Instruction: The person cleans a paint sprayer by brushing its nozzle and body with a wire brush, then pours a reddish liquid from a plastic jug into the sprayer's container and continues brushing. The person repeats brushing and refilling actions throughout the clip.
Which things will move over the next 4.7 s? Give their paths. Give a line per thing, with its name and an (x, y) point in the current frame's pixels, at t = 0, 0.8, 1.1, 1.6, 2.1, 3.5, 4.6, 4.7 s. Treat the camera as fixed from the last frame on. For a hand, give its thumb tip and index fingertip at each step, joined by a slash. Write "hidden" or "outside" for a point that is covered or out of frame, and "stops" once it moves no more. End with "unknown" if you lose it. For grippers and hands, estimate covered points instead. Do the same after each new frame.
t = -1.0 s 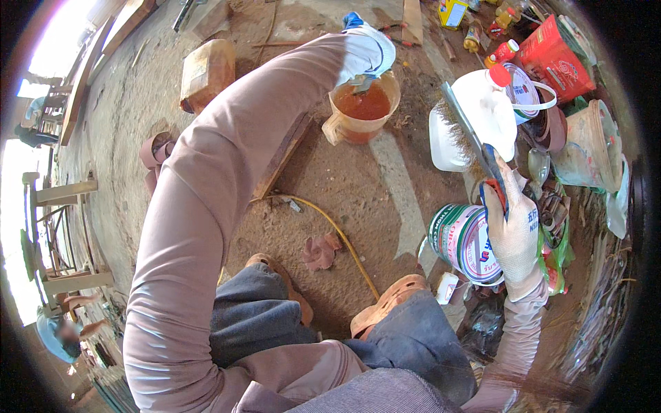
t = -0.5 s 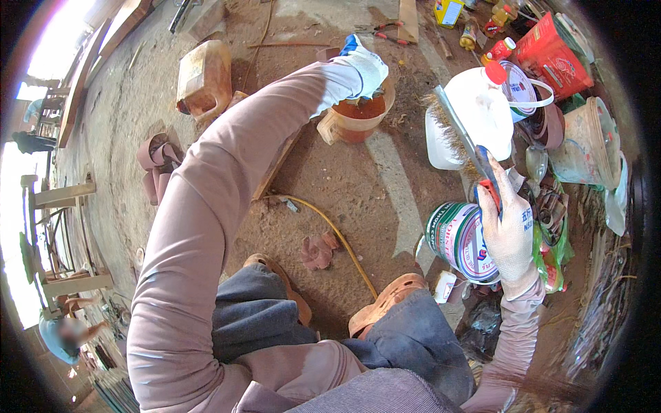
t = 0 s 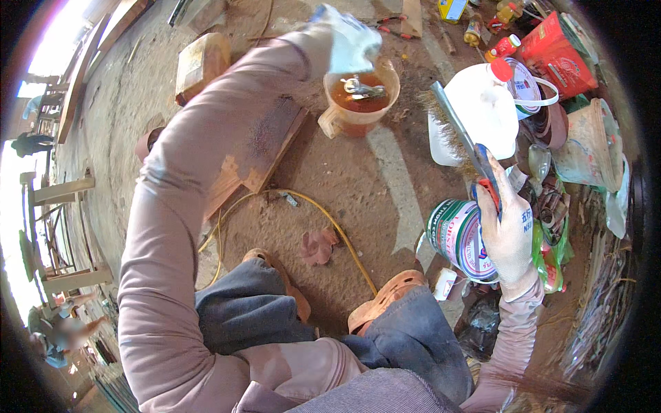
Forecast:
wire brush with red handle: (462, 139) (424, 100) (426, 111) (428, 112) (396, 129) (349, 172) (305, 152) (300, 143)
orange-stained paint sprayer canister: hidden (245, 105) (245, 104) (240, 104) (234, 138) (250, 141) stops
left hand: (371, 68)/(372, 51) (229, 117)/(214, 116) (246, 125)/(229, 114) (229, 115)/(223, 110) (223, 151)/(223, 139) (240, 129)/(242, 118) stops
right hand: (486, 191)/(490, 155) (457, 136)/(455, 100) (456, 143)/(456, 111) (455, 148)/(454, 112) (432, 168)/(429, 131) (368, 196)/(363, 170) (327, 178)/(323, 151) (321, 172)/(318, 144)

